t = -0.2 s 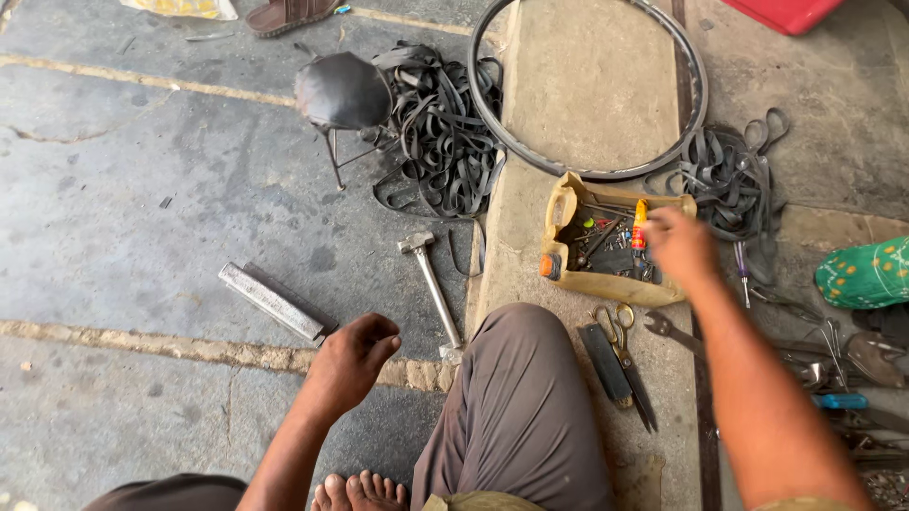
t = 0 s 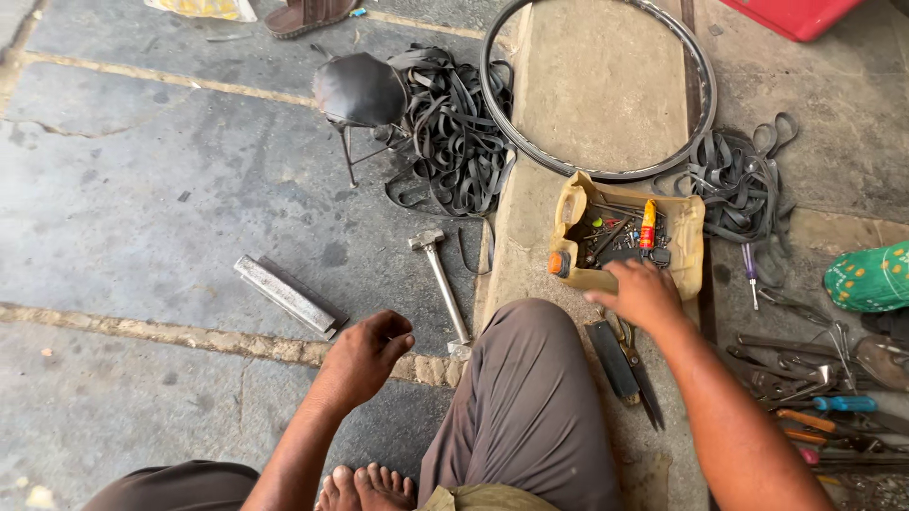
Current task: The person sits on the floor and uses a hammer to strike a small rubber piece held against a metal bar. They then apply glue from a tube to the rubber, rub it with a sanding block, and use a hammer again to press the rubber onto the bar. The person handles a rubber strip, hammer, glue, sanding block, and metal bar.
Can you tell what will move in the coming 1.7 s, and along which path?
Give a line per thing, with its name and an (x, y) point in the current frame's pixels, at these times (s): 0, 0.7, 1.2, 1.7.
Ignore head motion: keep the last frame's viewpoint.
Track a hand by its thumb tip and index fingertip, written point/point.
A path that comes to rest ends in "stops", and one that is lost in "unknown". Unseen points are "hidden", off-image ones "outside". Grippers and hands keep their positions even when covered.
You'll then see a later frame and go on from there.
silver metal bar: (284, 297) (284, 297) (265, 308) (284, 291)
left hand: (409, 336)/(404, 328) (255, 320)/(243, 311) (306, 316)/(256, 312) (322, 312)/(278, 278)
right hand: (589, 298)/(608, 264) (618, 256)/(632, 241) (376, 341)/(385, 315) (394, 376)/(406, 356)

